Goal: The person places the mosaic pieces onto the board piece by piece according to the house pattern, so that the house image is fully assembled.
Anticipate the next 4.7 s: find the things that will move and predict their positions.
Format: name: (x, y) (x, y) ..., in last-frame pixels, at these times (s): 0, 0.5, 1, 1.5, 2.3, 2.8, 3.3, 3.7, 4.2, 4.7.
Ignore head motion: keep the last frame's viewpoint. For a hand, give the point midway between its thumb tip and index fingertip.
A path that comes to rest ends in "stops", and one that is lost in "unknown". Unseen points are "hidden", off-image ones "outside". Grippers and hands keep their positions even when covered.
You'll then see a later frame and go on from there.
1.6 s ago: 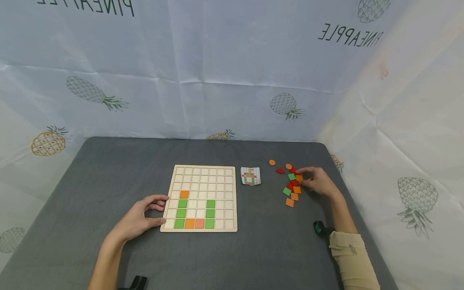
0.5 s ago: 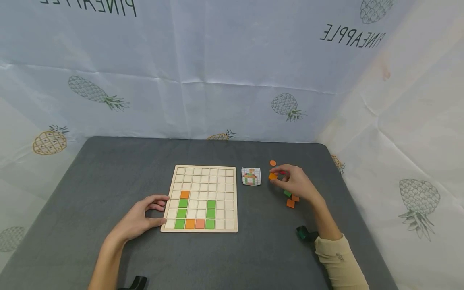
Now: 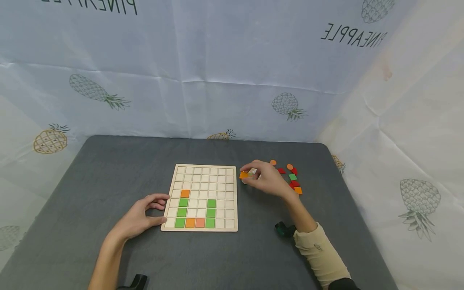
orange square tile: (244, 175) (219, 181) (202, 187) (194, 193) stops
right hand: (242, 179) (216, 184) (197, 190) (189, 197) (192, 195) (204, 191) (228, 185) (247, 186) (273, 194) (287, 204)

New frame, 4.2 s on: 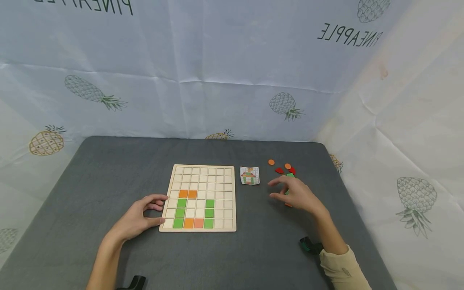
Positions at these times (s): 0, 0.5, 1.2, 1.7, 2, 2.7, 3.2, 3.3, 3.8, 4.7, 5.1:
light orange square tile: (288, 205) (288, 205) (290, 202) (284, 200) (275, 193) (243, 183) (221, 186) (216, 190) (204, 193) stops
right hand: (271, 193) (285, 203) (290, 205) (284, 203) (275, 197) (241, 187) (219, 190) (215, 192) (201, 196) (206, 197) (219, 193)

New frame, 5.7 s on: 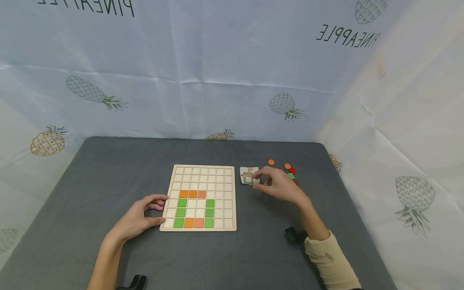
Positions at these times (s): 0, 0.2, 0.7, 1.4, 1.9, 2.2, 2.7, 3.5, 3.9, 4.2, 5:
light orange square tile: (296, 197) (296, 197) (296, 197) (294, 197) (285, 194) (274, 190) (250, 184) (212, 191) (211, 193) stops
right hand: (254, 185) (267, 187) (294, 195) (296, 201) (285, 198) (273, 194) (248, 187) (209, 194) (209, 195) (210, 196) (231, 183)

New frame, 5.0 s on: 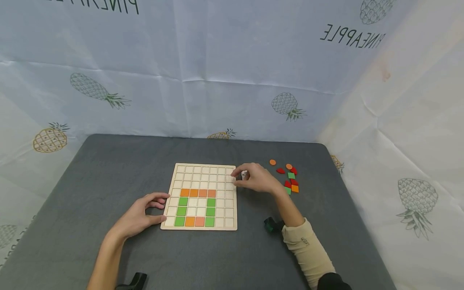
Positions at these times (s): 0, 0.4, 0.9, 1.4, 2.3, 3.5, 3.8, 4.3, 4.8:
red quarter-circle tile: (294, 171) (294, 170) (294, 170) (294, 170) (296, 169) (240, 174) (226, 185) (221, 192) (220, 194)
right hand: (233, 182) (260, 173) (288, 169) (295, 171) (295, 172) (237, 178) (223, 189) (216, 196) (218, 196)

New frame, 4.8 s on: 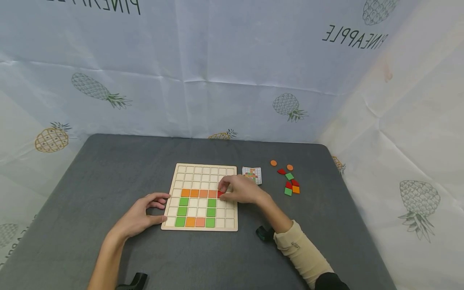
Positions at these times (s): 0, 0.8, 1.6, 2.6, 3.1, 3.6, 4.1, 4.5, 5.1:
red quarter-circle tile: (281, 172) (281, 172) (281, 171) (276, 172) (277, 174) (277, 176) (275, 176) (271, 173) (237, 171)
right hand: (219, 197) (246, 180) (281, 172) (277, 173) (277, 174) (279, 178) (278, 180) (273, 176) (239, 175)

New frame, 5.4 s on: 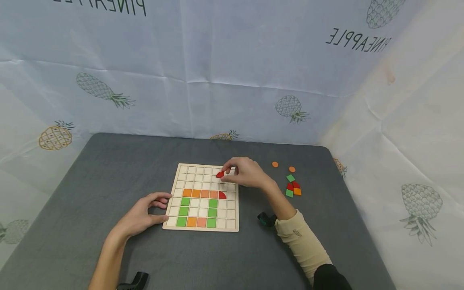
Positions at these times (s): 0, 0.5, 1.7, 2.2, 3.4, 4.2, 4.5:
red quarter-circle tile: (220, 175) (190, 183) (176, 193) stops
right hand: (221, 178) (191, 186) (175, 195) (175, 195) (178, 195) (179, 193) (192, 190)

